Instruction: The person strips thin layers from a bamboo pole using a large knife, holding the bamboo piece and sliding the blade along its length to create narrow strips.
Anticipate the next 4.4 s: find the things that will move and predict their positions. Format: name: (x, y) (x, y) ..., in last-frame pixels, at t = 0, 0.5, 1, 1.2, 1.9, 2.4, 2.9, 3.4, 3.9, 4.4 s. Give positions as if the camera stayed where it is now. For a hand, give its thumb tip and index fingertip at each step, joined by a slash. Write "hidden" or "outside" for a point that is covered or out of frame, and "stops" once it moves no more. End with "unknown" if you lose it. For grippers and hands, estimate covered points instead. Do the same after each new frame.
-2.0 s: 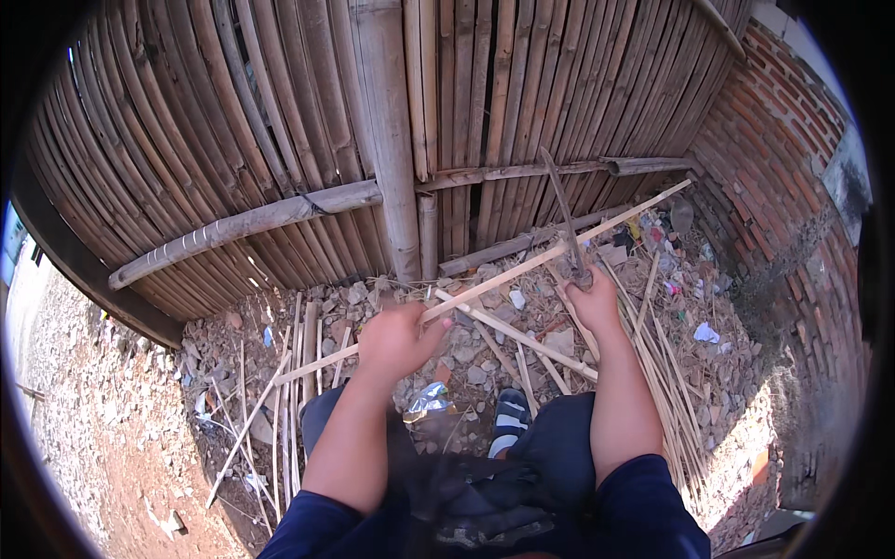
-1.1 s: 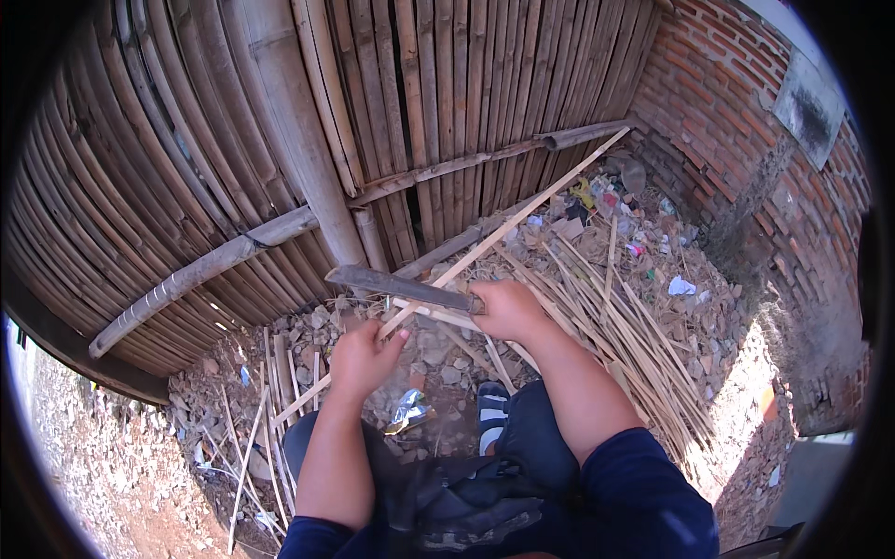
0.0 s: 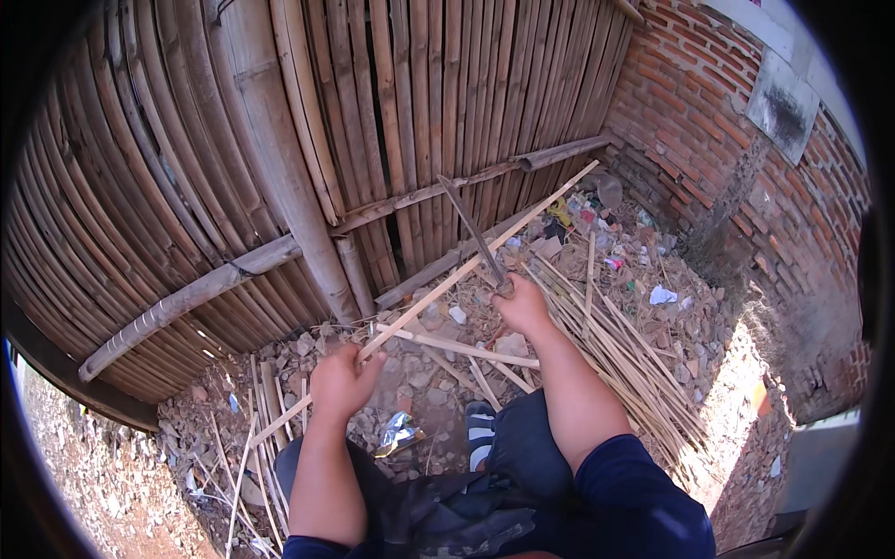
long thin bamboo strip: (434, 295) (430, 290) (418, 303) (407, 314) (405, 320) (415, 310) (430, 317) (427, 300) stops
large steel knife: (477, 235) (418, 268) (404, 295) (461, 245) (441, 258) (404, 291) (403, 302) (431, 260) (472, 238) (403, 289)
right hand: (488, 295)/(502, 278) (461, 318)/(465, 298) (459, 325)/(464, 309) (489, 300)/(494, 285) (473, 310)/(479, 294) (461, 323)/(463, 306) (461, 329)/(463, 310) (473, 311)/(478, 295) (486, 298)/(496, 281) (458, 327)/(459, 308)

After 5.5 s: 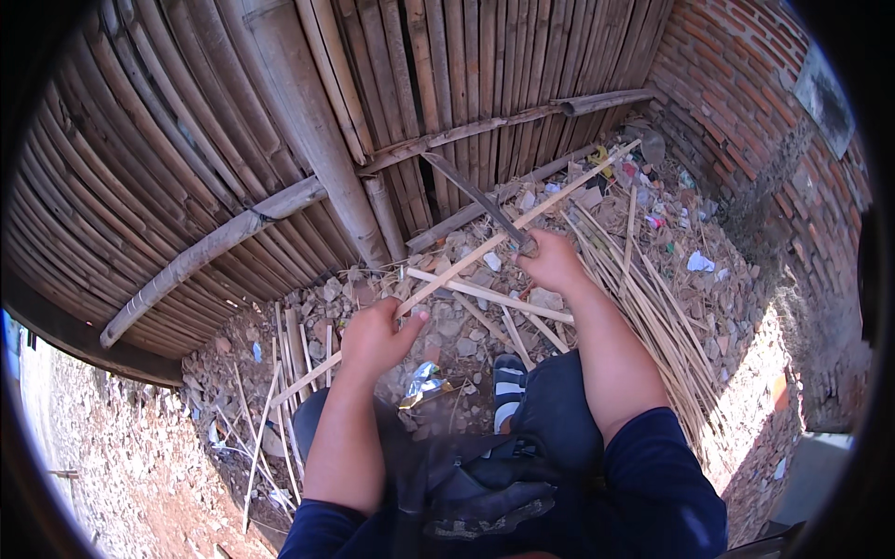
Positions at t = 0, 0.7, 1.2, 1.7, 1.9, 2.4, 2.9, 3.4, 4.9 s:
large steel knife: (484, 201) (471, 210) (478, 200) (429, 253) (470, 212) (444, 233) (431, 239) (440, 227) (422, 247)
right hand: (515, 259)/(520, 241) (509, 265)/(514, 245) (512, 259)/(521, 245) (488, 286)/(493, 267) (507, 266)/(515, 253) (500, 282)/(506, 263) (498, 275)/(503, 258) (501, 271)/(505, 249) (490, 282)/(492, 262)

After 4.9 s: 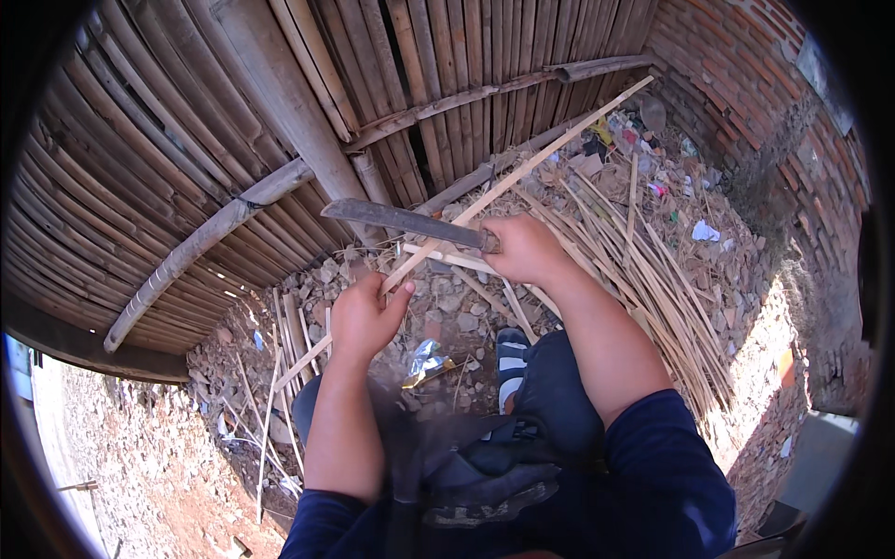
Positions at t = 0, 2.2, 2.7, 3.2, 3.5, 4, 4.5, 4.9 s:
long thin bamboo strip: (459, 222) (461, 237) (460, 238) stops
large steel knife: (413, 222) (446, 190) (445, 194) (446, 191) (476, 170) (432, 205) (444, 199) (451, 194)
right hand: (485, 255)/(487, 234) (496, 245)/(499, 226) (501, 238)/(506, 223) (504, 238)/(510, 222) (514, 231)/(521, 212) (495, 250)/(500, 229) (503, 240)/(508, 223) (503, 241)/(509, 224)

